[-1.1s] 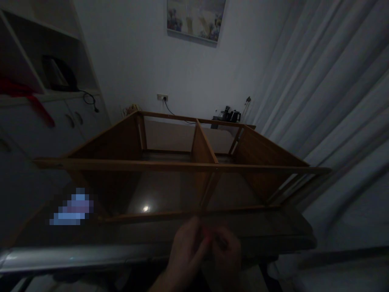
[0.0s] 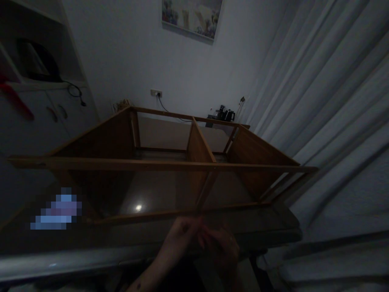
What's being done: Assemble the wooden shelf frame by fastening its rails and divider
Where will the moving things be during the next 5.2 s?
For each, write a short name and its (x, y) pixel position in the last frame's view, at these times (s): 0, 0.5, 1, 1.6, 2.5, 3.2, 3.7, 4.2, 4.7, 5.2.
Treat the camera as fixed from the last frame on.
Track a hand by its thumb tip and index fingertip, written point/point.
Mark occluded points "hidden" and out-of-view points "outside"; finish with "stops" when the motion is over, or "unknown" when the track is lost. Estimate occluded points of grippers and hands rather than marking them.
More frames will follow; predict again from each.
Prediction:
wooden shelf frame with divider: (199, 158) (200, 157) (201, 158) (205, 161) stops
left hand: (206, 216)/(206, 244) (190, 211)/(189, 211) (189, 215)/(190, 213) (193, 224)/(194, 219) (190, 158)/(212, 145) (226, 142)/(219, 158) (225, 141)/(217, 158) (224, 146)/(221, 157) (212, 154)/(216, 147) (193, 200)/(188, 193)
right hand: (208, 236)/(204, 231) (206, 224)/(201, 223) (205, 227)/(200, 225) (208, 229)/(203, 227) (206, 228)/(203, 230) (207, 227)/(203, 230) (204, 226)/(202, 231) (201, 226)/(207, 219) (207, 230)/(206, 223) (222, 225)/(209, 223)

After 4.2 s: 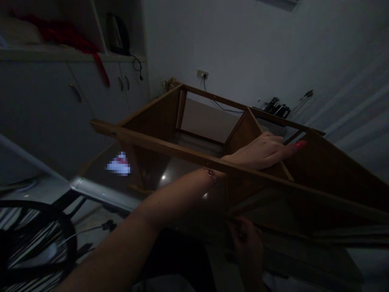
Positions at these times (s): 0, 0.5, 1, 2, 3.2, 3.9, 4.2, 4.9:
left hand: (292, 151)/(278, 162) (275, 157)/(280, 150) (229, 196)/(224, 187) (229, 227)/(225, 212) (227, 222)/(225, 216) (245, 201)/(243, 180) (251, 200)/(247, 175) (252, 196)/(263, 163)
right hand: (230, 224)/(236, 218) (234, 229)/(231, 221) (248, 230)/(233, 221) (236, 225)/(235, 219) (232, 220)/(234, 217) stops

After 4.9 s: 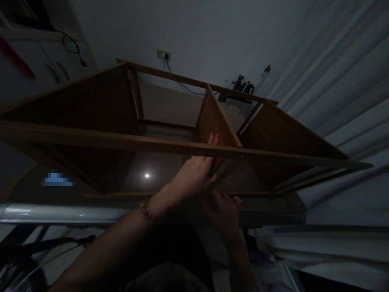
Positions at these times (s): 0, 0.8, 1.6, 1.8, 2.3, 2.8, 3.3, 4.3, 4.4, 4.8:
right hand: (205, 197)/(208, 193) (207, 199)/(206, 202) (208, 200)/(205, 204) (209, 199)/(207, 205) (207, 199)/(205, 203) (207, 200)/(205, 205) (205, 200)/(204, 203) (201, 198)/(208, 193) stops

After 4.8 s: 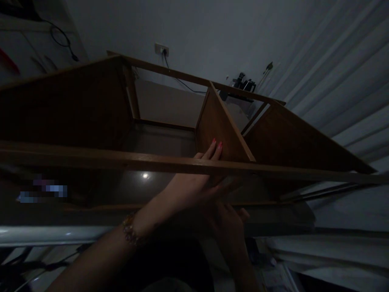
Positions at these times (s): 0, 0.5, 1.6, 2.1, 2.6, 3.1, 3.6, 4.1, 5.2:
left hand: (222, 184)/(223, 145) (216, 181)/(221, 146) (197, 206)/(194, 200) (197, 201)/(203, 191) (208, 196)/(210, 165) (209, 194)/(201, 174) (208, 196)/(202, 173) stops
right hand: (207, 212)/(210, 203) (210, 213)/(215, 205) (202, 216)/(206, 206) (205, 217)/(204, 218) (206, 212)/(205, 218) (205, 211)/(204, 216) (203, 214)/(205, 219) stops

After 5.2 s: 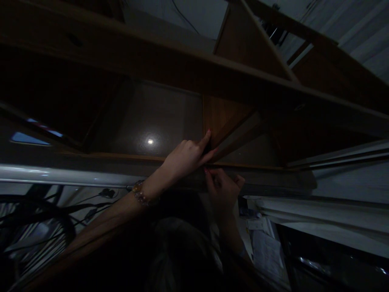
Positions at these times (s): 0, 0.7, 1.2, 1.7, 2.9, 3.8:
left hand: (213, 153)/(209, 131) (212, 154)/(210, 133) (211, 150)/(202, 141) (212, 155)/(202, 145) (207, 172)/(199, 158) (224, 144)/(220, 123)
right hand: (209, 170)/(209, 176) (207, 168)/(217, 162) (208, 168)/(214, 164) (208, 168)/(214, 164) (212, 168)/(215, 164) (206, 167)/(211, 166)

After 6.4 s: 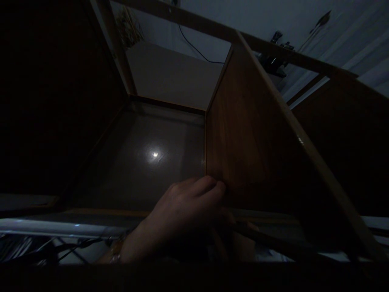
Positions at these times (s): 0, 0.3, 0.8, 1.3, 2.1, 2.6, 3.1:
left hand: (224, 203)/(222, 193) (228, 205)/(222, 192) (223, 205)/(222, 194) (222, 209)/(223, 190) (202, 223)/(199, 223) (213, 211)/(210, 193) (213, 206)/(206, 199)

